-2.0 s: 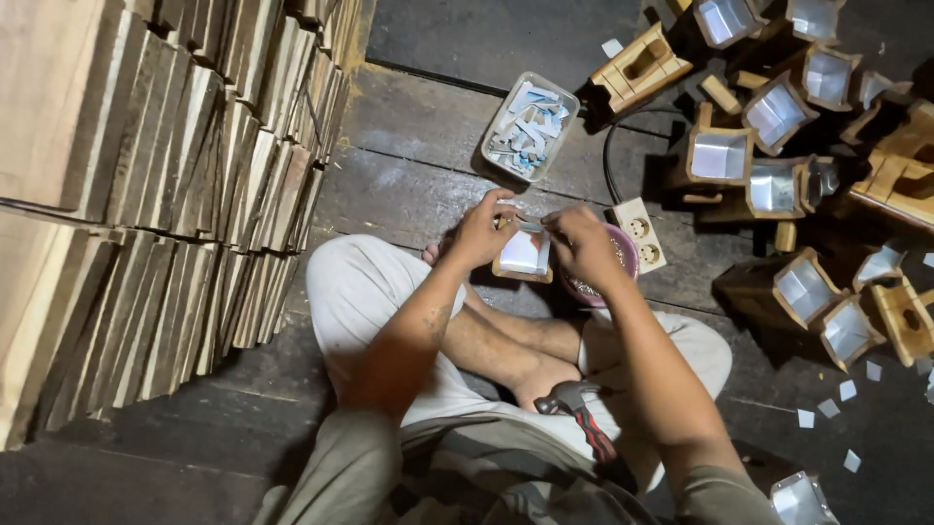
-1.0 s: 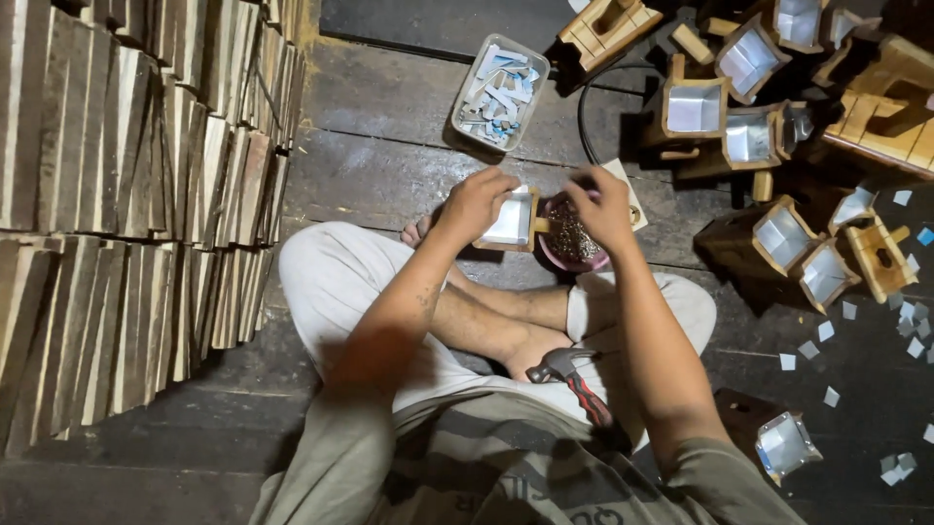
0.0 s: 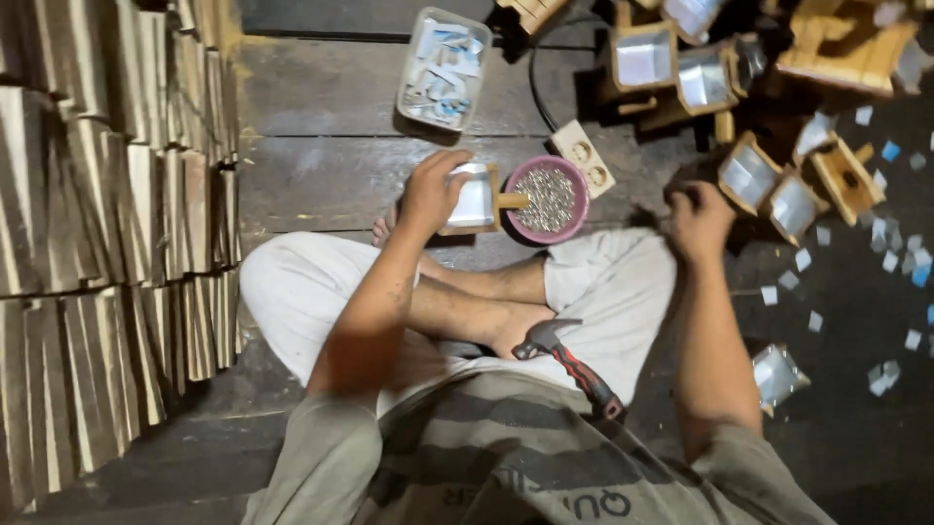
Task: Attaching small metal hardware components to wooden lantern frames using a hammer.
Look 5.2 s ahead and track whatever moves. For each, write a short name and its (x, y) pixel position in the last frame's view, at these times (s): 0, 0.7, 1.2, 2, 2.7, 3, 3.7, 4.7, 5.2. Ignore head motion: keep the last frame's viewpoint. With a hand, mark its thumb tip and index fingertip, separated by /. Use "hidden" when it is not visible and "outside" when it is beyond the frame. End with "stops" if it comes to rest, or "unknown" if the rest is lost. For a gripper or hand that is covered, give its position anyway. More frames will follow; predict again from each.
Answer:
red and black claw hammer: (575, 367) (575, 367) (575, 367) (575, 367) (575, 367) (575, 367) (575, 367) (575, 367) (565, 351)
left hand: (469, 176)/(472, 157) (477, 171)/(482, 154) (476, 175)/(481, 141) (477, 173)/(475, 131) (475, 174)/(475, 137) (476, 171)/(473, 140) (476, 171)/(471, 145) (476, 165)/(482, 125) (479, 159)/(467, 142)
right hand: (675, 197)/(681, 185) (643, 367)/(651, 360) (697, 333)/(696, 329) (500, 154)/(503, 135) (498, 157)/(503, 144) (497, 156)/(501, 145) (494, 154)/(498, 147) (494, 158)/(480, 150) (558, 358)/(572, 322)

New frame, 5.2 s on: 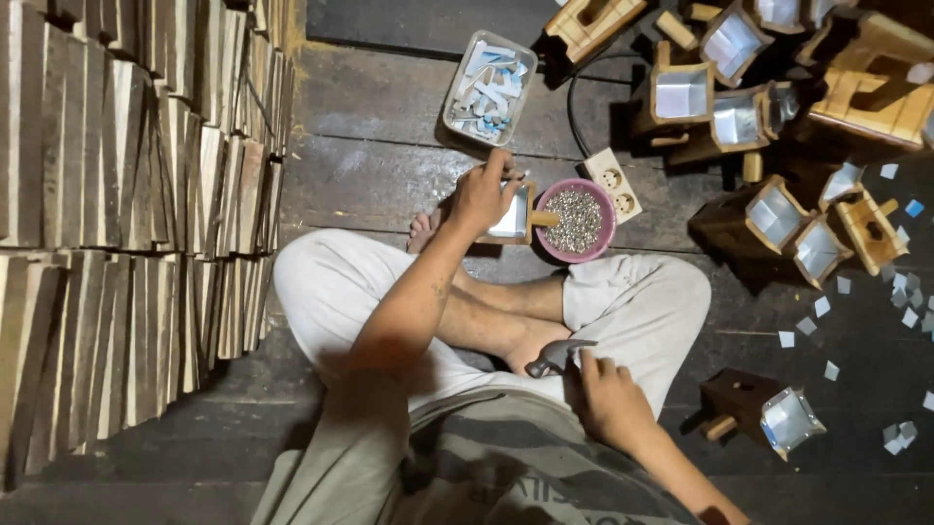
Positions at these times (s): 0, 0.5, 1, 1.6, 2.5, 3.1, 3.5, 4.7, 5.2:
red and black claw hammer: (575, 379) (598, 258) (563, 204) (539, 150) (611, 198) (622, 333) (606, 359) stops
left hand: (515, 183)/(507, 165) (515, 188)/(506, 171) (511, 188)/(503, 171) (507, 195)/(506, 166) (515, 192)/(508, 176) (515, 193)/(507, 180) (514, 196)/(512, 181) (514, 196)/(502, 179) (513, 197)/(498, 182)
right hand: (570, 385)/(587, 351) (581, 279)/(604, 237) (559, 243)/(566, 189) (526, 185)/(547, 134) (598, 212)/(621, 198) (623, 335)/(629, 323) (606, 251)/(609, 241) (529, 189)/(532, 183) (526, 185)/(526, 182)

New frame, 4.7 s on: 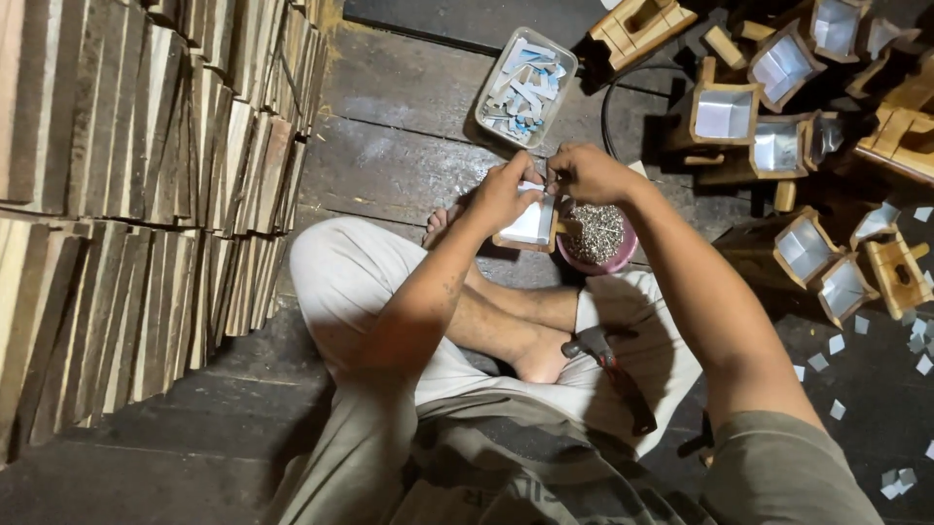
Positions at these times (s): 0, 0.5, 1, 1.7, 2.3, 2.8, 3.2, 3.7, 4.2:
red and black claw hammer: (613, 372) (613, 372) (613, 372) (613, 372) (611, 344) (577, 215) (576, 220) (615, 326) (609, 374)
right hand: (552, 192)/(556, 186) (550, 188)/(550, 185) (551, 192)/(551, 192) (568, 211)/(589, 199) (584, 371)/(596, 339) (567, 250)/(577, 201) (574, 246)/(573, 204) (600, 348)/(616, 299) (626, 292)/(619, 280)

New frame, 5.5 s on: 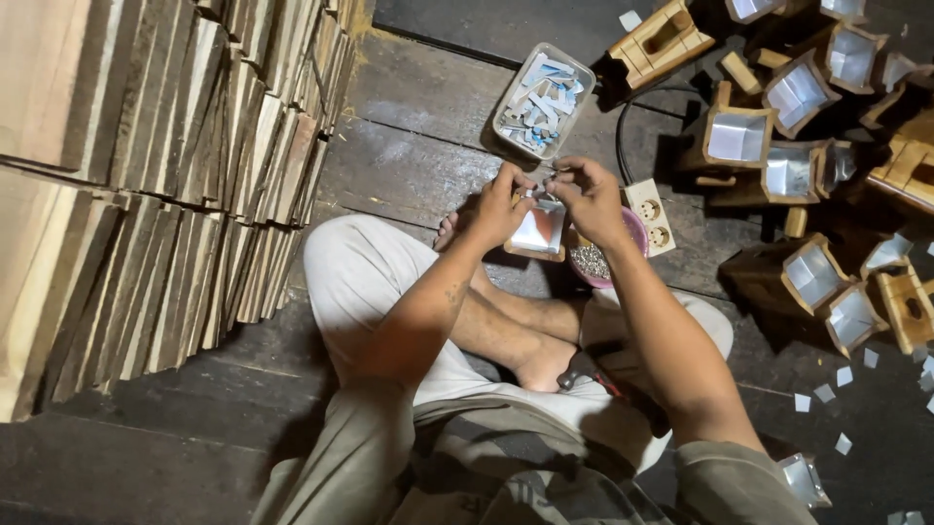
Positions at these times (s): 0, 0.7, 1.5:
right hand: (547, 189)/(556, 164) (544, 186)/(556, 188) (544, 185)/(559, 190)

